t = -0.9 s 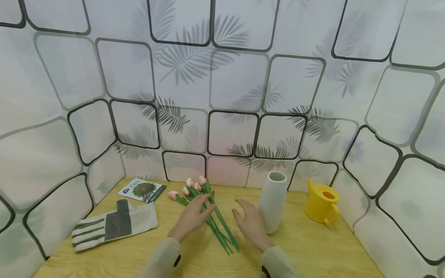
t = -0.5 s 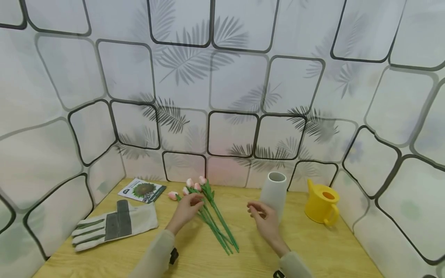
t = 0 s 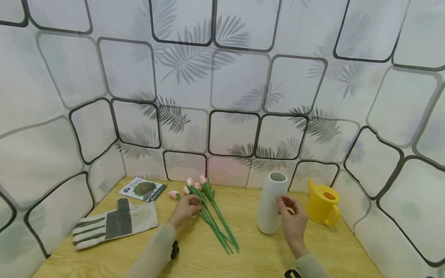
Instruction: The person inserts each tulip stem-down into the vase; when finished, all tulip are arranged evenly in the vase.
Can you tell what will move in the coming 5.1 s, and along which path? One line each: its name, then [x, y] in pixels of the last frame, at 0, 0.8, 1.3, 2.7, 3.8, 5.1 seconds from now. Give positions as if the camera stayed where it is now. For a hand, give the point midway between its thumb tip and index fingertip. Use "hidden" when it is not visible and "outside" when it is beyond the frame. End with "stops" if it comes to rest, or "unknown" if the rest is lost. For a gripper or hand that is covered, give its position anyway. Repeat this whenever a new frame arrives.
pink tulip with green stem: [205, 208] [205, 208] [205, 209] [200, 198] [202, 165] [222, 150]
left hand: [201, 204] [204, 204] [206, 205] [202, 189] [208, 161] [227, 147]

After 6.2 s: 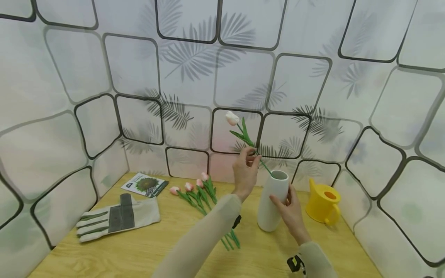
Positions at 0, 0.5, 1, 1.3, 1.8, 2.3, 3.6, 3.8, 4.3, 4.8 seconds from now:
pink tulip with green stem: [252, 146] [268, 155] [275, 154] [276, 158] [277, 157] [285, 168] stops
left hand: [259, 152] [272, 164] [276, 166] [277, 169] [277, 169] [278, 173] [229, 187] [221, 189] [215, 195] [214, 197]

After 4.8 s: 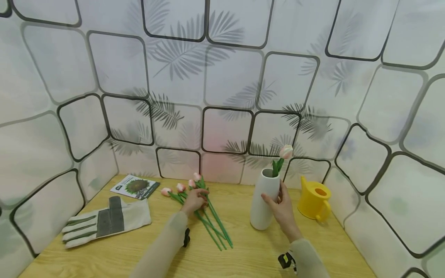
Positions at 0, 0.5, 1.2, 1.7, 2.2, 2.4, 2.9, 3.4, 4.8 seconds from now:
pink tulip with green stem: [209, 202] [207, 201] [205, 190] [202, 176] [203, 168] [204, 164] [209, 156] [213, 148] [247, 143]
left hand: [206, 197] [206, 193] [205, 183] [202, 169] [203, 161] [204, 158] [210, 151] [212, 142] [249, 143]

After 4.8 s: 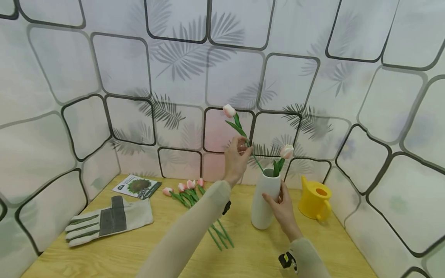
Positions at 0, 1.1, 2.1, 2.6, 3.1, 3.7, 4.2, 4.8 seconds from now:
pink tulip with green stem: [248, 143] [264, 150] [270, 164] stops
left hand: [250, 143] [266, 160] [264, 164] [251, 172] [225, 180] [207, 190] [191, 196] [189, 204]

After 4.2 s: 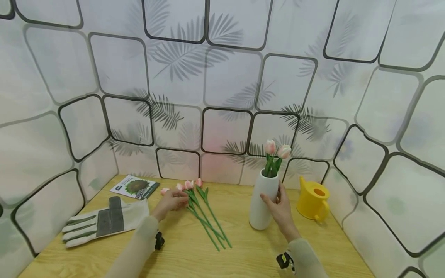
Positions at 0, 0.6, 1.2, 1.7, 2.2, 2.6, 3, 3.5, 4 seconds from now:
pink tulip with green stem: [189, 208] [188, 208] [188, 207] [188, 193] [190, 180] [196, 172] [203, 158] [208, 150] [210, 147]
left hand: [189, 197] [187, 205] [188, 203] [188, 187] [190, 175] [197, 166] [206, 155] [210, 146] [212, 142]

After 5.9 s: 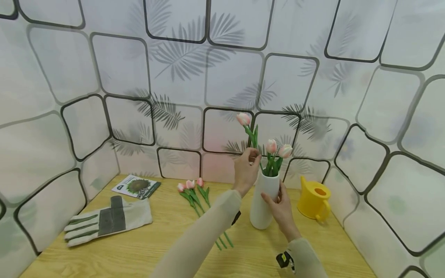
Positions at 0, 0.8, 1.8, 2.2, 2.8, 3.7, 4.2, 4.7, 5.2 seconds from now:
pink tulip with green stem: [257, 151] [267, 160] stops
left hand: [261, 154] [266, 164] [266, 163] [266, 165] [252, 171] [213, 187] [200, 195] [197, 204] [197, 206]

